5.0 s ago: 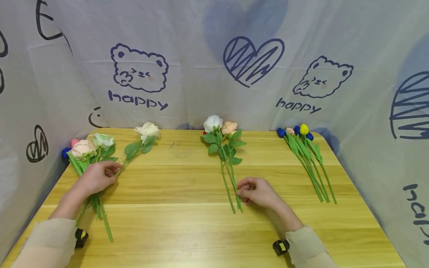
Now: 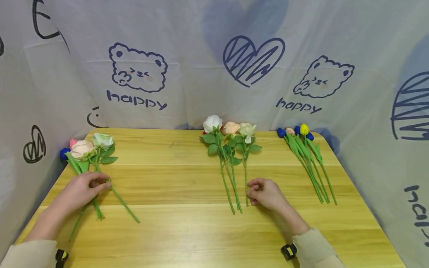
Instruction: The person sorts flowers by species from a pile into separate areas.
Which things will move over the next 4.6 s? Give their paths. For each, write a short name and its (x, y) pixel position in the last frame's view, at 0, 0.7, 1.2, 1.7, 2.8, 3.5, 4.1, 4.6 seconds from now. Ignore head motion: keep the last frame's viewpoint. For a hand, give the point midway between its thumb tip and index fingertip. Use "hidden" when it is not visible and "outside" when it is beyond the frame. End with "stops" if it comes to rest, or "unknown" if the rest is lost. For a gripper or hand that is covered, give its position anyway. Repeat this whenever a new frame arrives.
large pale pink rose: (105, 177) (104, 178) (101, 172) (119, 156) (205, 149) (211, 151) (220, 148) (236, 149)
left hand: (116, 180) (114, 178) (111, 172) (128, 160) (207, 155) (212, 158) (207, 154) (177, 152)
right hand: (245, 186) (244, 186) (247, 182) (245, 173) (211, 181) (212, 184) (220, 179) (237, 173)

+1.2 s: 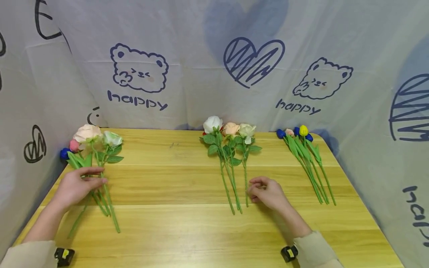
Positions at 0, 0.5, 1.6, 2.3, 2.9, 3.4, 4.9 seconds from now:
large pale pink rose: (101, 171) (120, 156) (205, 149) (212, 151) (220, 148) (237, 150) (235, 159)
greenish white rose: (104, 164) (104, 164) (104, 164) (104, 164) (104, 164) (104, 164) (98, 176)
left hand: (112, 172) (128, 160) (207, 156) (212, 158) (207, 154) (178, 152) (108, 173)
right hand: (247, 182) (244, 173) (211, 181) (212, 184) (220, 179) (237, 174) (240, 181)

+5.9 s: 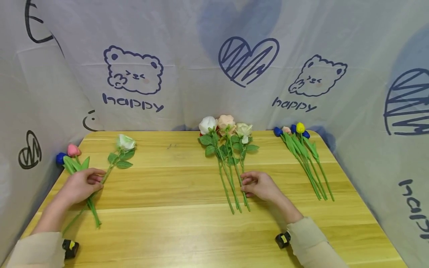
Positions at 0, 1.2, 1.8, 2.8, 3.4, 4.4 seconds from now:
greenish white rose: (106, 176) (146, 149) (185, 140) (213, 145) (222, 138) (231, 154)
left hand: (109, 177) (146, 155) (184, 148) (212, 150) (212, 149) (126, 160)
right hand: (238, 180) (243, 166) (226, 163) (212, 174) (222, 167) (234, 172)

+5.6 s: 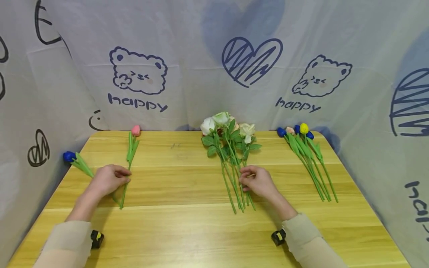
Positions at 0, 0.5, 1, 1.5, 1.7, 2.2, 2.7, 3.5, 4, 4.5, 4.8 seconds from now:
pink tulip: (131, 161) (136, 164) (136, 165) (147, 151) (158, 145) (194, 139) (206, 142) (221, 139) (254, 138) (286, 141) (304, 148)
left hand: (134, 175) (135, 174) (135, 172) (146, 162) (157, 158) (193, 154) (205, 158) (204, 157) (167, 156) (127, 163) (113, 168)
right hand: (237, 173) (236, 174) (237, 173) (237, 166) (231, 168) (210, 175) (206, 179) (223, 176) (253, 171) (285, 174) (303, 177)

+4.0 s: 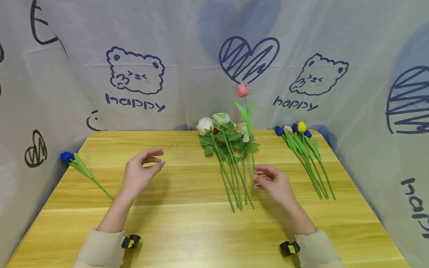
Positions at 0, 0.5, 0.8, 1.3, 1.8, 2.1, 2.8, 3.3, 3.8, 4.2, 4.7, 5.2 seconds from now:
pink tulip: (251, 137) (284, 140) (301, 147) (305, 155) stops
blue tulip: (90, 176) (90, 176) (90, 176) (83, 171) (88, 171) (102, 171) (112, 170) (114, 171) (132, 157) (161, 148) (198, 139) (216, 136)
left hand: (165, 156) (125, 163) (111, 168) (113, 181) (113, 185) (113, 185) (113, 184) (113, 182) (130, 172) (156, 163) (193, 156) (212, 155)
right hand: (251, 170) (283, 172) (301, 176) (314, 181) (313, 182) (314, 182) (314, 182) (315, 178) (300, 169) (273, 162) (233, 170) (213, 173)

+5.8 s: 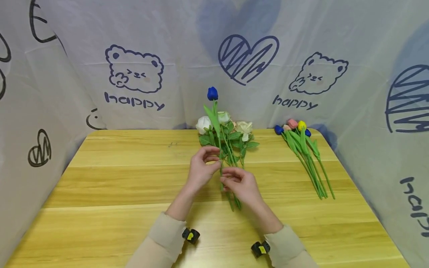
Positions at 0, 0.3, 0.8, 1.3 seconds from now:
blue tulip: (219, 135) (226, 136) (263, 138) (297, 153)
left hand: (219, 155) (226, 156) (227, 165) (228, 167)
right hand: (220, 173) (230, 174) (263, 173) (300, 177)

